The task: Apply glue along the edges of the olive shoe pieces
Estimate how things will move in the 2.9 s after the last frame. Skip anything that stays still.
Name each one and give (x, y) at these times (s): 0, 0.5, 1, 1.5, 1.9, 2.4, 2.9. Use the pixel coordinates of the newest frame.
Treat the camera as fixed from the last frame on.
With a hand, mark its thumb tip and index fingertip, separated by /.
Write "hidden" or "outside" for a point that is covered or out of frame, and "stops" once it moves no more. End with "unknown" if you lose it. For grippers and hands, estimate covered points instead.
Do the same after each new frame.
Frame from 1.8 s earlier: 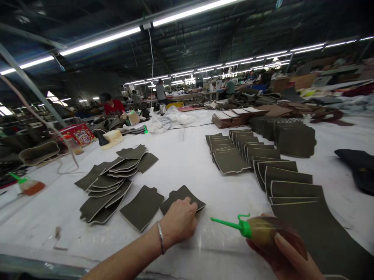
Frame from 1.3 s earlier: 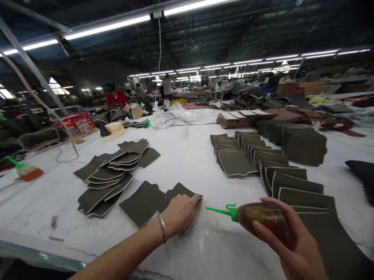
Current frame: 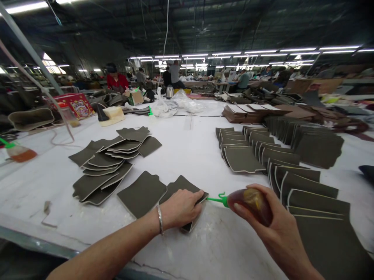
glue bottle with green nozzle: (248, 205) (247, 206) (244, 215) (246, 216) (241, 229) (245, 220) (249, 209)
right hand: (237, 203)/(247, 191) (238, 203)/(248, 191) (236, 210)/(243, 197) (238, 216)/(243, 201) (237, 223)/(241, 208) (240, 217)/(245, 203) (243, 208)/(250, 195)

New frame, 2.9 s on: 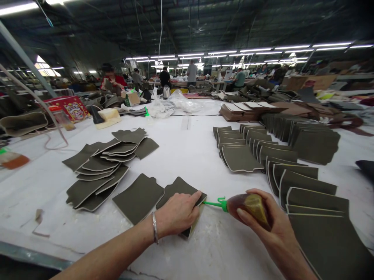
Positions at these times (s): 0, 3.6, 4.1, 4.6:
olive shoe piece: (182, 201) (314, 251) stops

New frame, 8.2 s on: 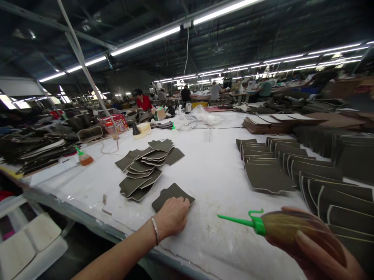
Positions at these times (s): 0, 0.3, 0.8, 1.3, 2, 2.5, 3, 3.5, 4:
glue bottle with green nozzle: (295, 236) (271, 225) (228, 208) (225, 208) (229, 206) (230, 212) (227, 227) (229, 229) (230, 226)
olive shoe piece: (172, 201) (177, 209) stops
left hand: (182, 214)/(186, 210) (188, 212)/(199, 208) (191, 212)/(204, 207) (192, 213)/(202, 212) (193, 213)/(203, 210) (193, 212)/(202, 208) stops
right hand: (294, 238)/(288, 211) (260, 234)/(266, 202) (219, 211)/(227, 193) (217, 210)/(221, 194) (222, 207)/(228, 193) (223, 211)/(230, 199) (221, 221)/(227, 209) (223, 228)/(227, 211) (225, 222)/(229, 206)

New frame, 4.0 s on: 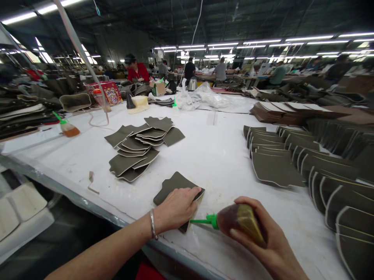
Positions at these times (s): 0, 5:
olive shoe piece: (178, 197) (291, 192)
left hand: (195, 201)/(203, 192) (179, 221)/(184, 203)

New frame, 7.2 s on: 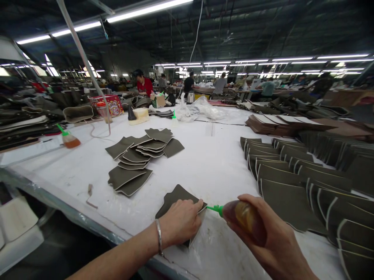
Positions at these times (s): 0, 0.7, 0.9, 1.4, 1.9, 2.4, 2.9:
glue bottle with green nozzle: (243, 219) (246, 213) (245, 225) (245, 228) (243, 241) (248, 228) (250, 218)
right hand: (233, 219)/(238, 201) (237, 214)/(244, 198) (235, 221)/(241, 203) (236, 229)/(239, 210) (237, 236)/(239, 216) (240, 232)/(245, 211) (242, 217)/(250, 201)

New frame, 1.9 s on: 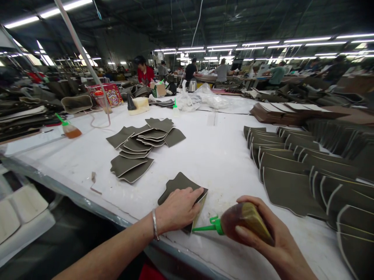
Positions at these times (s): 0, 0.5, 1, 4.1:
glue bottle with green nozzle: (244, 224) (250, 213) (251, 203) hidden
left hand: (198, 203)/(205, 191) (198, 203)/(205, 192) (199, 202)/(205, 192) (141, 174)/(136, 164)
right hand: (238, 220)/(241, 202) (241, 216)/(247, 197) (244, 202)/(252, 188) unknown

